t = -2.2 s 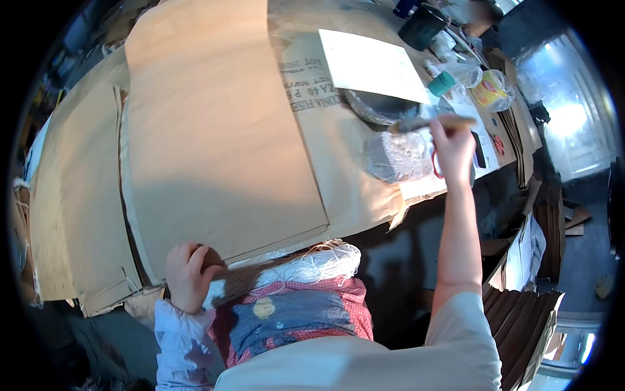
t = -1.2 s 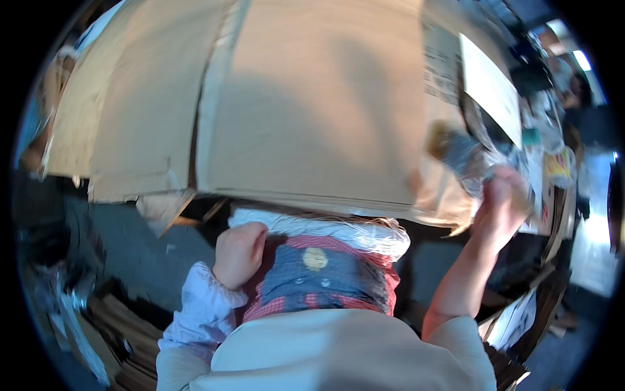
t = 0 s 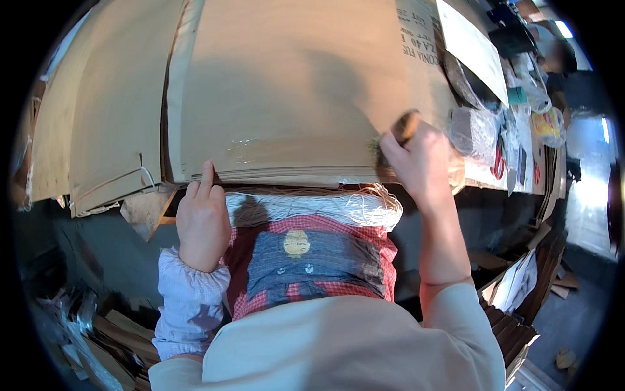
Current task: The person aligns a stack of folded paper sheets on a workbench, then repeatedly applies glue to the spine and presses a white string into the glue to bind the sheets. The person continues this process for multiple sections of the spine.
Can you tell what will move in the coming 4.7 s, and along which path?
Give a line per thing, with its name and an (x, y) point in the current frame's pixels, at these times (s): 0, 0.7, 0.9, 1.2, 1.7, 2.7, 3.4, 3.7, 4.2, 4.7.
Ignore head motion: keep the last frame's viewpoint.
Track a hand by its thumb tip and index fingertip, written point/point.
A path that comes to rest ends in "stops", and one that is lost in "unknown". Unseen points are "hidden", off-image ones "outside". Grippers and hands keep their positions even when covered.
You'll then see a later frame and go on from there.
wooden-handled glue brush: (397, 134) (491, 157) (491, 157) (491, 157) (491, 157) (491, 157) (491, 157) (491, 157) (491, 157) (493, 152)
brown kraft paper sheet: (293, 73) (293, 73) (293, 73) (293, 73) (293, 73) (290, 69) (299, 34) (151, 48) (138, 77) (114, 108)
white string: hidden (266, 257) (311, 193) (293, 143) (317, 146) (390, 147) (410, 172) (260, 154) (176, 187) (136, 182)
left hand: (216, 205)/(215, 202) (179, 253)/(179, 251) (146, 201)/(148, 196) (181, 153)/(181, 154) (206, 171)/(219, 147) (282, 182)/(268, 131) (203, 159)/(204, 170) (89, 189)/(97, 194) (73, 176)/(66, 184) (272, 230)/(272, 222)
right hand: (396, 132)/(401, 136) (352, 261)/(341, 256) (433, 202)/(430, 196) (388, 148)/(391, 145) (386, 159)/(407, 157) (298, 174)/(312, 127) (412, 154)/(410, 136) (262, 135)/(256, 119) (245, 226)/(228, 192) (486, 162)/(487, 148)

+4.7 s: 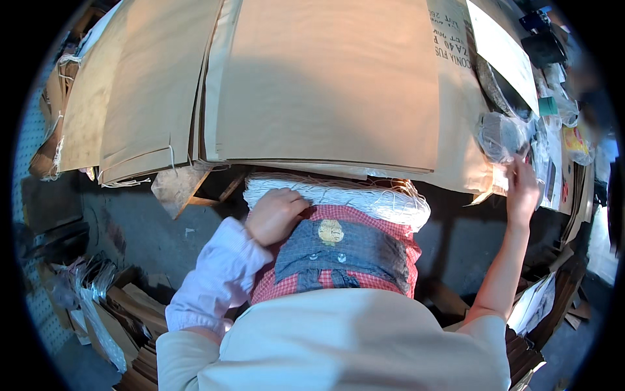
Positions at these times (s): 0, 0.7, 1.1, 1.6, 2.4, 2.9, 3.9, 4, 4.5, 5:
wooden-handled glue brush: (520, 159) (286, 138) (421, 144) (366, 153) (512, 151) (509, 156) stops
brown kraft paper sheet: (330, 68) (330, 68) (330, 68) (330, 68) (330, 68) (330, 68) (331, 67) (326, 67) (328, 67) (335, 34)
white string: hidden hidden hidden hidden (333, 215) (354, 152) (337, 140) (331, 142) (428, 153) hidden
left hand: (300, 217)/(302, 209) (264, 187)/(265, 177) (263, 185)/(260, 182) (255, 183)/(252, 184) (252, 225)/(253, 234) (189, 151)/(193, 147) (260, 160)/(269, 140) (261, 153)/(262, 137) (318, 166)/(299, 118) (246, 139)/(225, 115)
right hand: (514, 170)/(516, 156) (305, 131)/(307, 133) (421, 133)/(427, 141) (343, 137)/(346, 138) (500, 177)/(499, 155) (455, 172)/(453, 167) (416, 154)/(418, 143) (410, 149)/(411, 142) (331, 166)/(347, 123) (431, 149)/(440, 131)

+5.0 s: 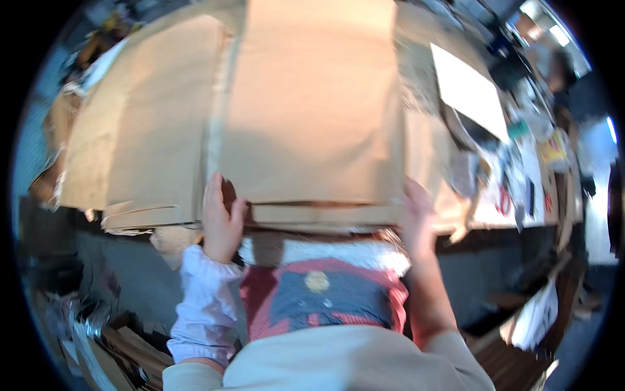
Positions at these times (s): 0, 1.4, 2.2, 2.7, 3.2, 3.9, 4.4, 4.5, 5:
wooden-handled glue brush: (478, 195) (479, 195) (506, 139) (330, 222) (272, 211) (457, 182) (476, 197) stops
brown kraft paper sheet: (314, 103) (177, 133) stops
white string: hidden hidden hidden hidden hidden hidden (277, 289) (302, 276) (314, 198)
left hand: (240, 201)/(221, 178) (290, 232)/(290, 222) (288, 263)/(288, 258) (240, 257)/(242, 249) (250, 243)/(245, 240) (238, 241)/(235, 242) (183, 266)/(186, 267) (161, 254)/(164, 252) (219, 200)/(217, 198)
right hand: (404, 199)/(412, 182) (483, 207)/(481, 189) (501, 133)/(504, 144) (329, 230)/(327, 212) (274, 214)/(274, 205) (459, 185)/(456, 176) (369, 289)/(361, 281) (402, 278)/(395, 272) (398, 202)/(401, 200)

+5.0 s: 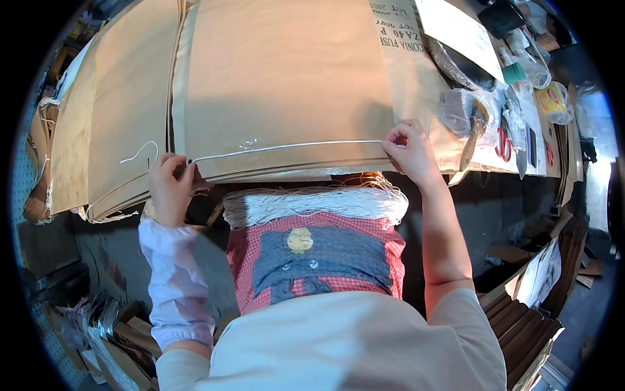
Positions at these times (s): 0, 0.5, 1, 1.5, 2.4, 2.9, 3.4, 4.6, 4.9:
brown kraft paper sheet: (287, 73) (286, 77) (283, 77) (272, 75) (277, 79) (285, 58) (284, 51) (128, 94) (111, 111)
white string: (288, 146) (299, 147) (333, 147) (372, 148) (376, 150) hidden hidden (237, 178) (183, 193)
left hand: (191, 166)/(188, 163) (215, 179)/(226, 160) (216, 152)/(205, 145) (206, 176)/(195, 157) (255, 194)/(211, 146) (216, 162)/(196, 140) (219, 160)/(198, 138) (93, 204)/(100, 210) (84, 213)/(82, 219)
right hand: (385, 143)/(388, 140) (380, 145)/(380, 136) (365, 129)/(369, 112) (255, 206)/(229, 169) (311, 174)/(327, 121) (365, 140)/(380, 124) (374, 138)/(388, 127) (216, 142)/(209, 137) (151, 187)/(161, 167)

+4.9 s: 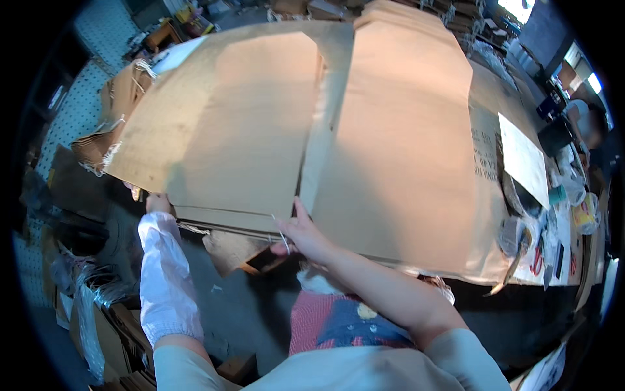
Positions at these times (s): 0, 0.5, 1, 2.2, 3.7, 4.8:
wooden-handled glue brush: (518, 255) (528, 261) (536, 273) (473, 251) (533, 257) (533, 257)
brown kraft paper sheet: (249, 127) (286, 154) stops
brown kraft paper sheet: (400, 152) (400, 152) (400, 152) (400, 152) (400, 152) (411, 183)
white string: (282, 235) (290, 218) stops
white string: hidden hidden (375, 294) hidden (419, 266) hidden
left hand: (163, 190)/(158, 193) (353, 301)/(355, 296) (367, 297)/(370, 292) (330, 264)/(330, 264) (323, 247)/(328, 241) (341, 227)/(336, 220)
right hand: (278, 223)/(286, 208) (532, 270)/(531, 253) (534, 268)/(535, 269) (457, 238)/(457, 243) (485, 281)/(483, 277) (453, 248)/(456, 246)

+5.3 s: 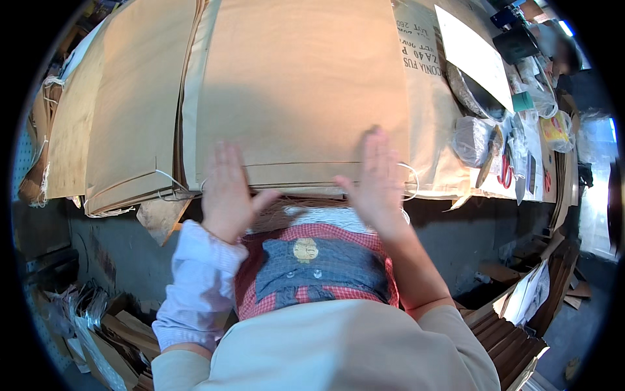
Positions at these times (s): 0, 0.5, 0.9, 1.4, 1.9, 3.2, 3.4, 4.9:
wooden-handled glue brush: (490, 156) (490, 156) (490, 156) (490, 156) (509, 155) (317, 181) (269, 177) (493, 172)
brown kraft paper sheet: (303, 83) (297, 53) (147, 85) (139, 100) (127, 125) stops
white string: (412, 173) (416, 182) (242, 169) (162, 181) stops
left hand: (261, 187)/(230, 145) (217, 166)/(212, 162) (98, 194)/(105, 199) (82, 181)/(75, 179) (272, 194)/(271, 173) (218, 227)/(218, 214) (226, 217)/(224, 211) (217, 284)/(222, 279)
right hand: (341, 172)/(370, 133) (423, 168)/(419, 149) (249, 152)/(239, 132) (298, 244)/(288, 224) (503, 157)/(511, 151) (320, 188)/(323, 172) (271, 180)/(269, 166) (371, 249)/(362, 231)

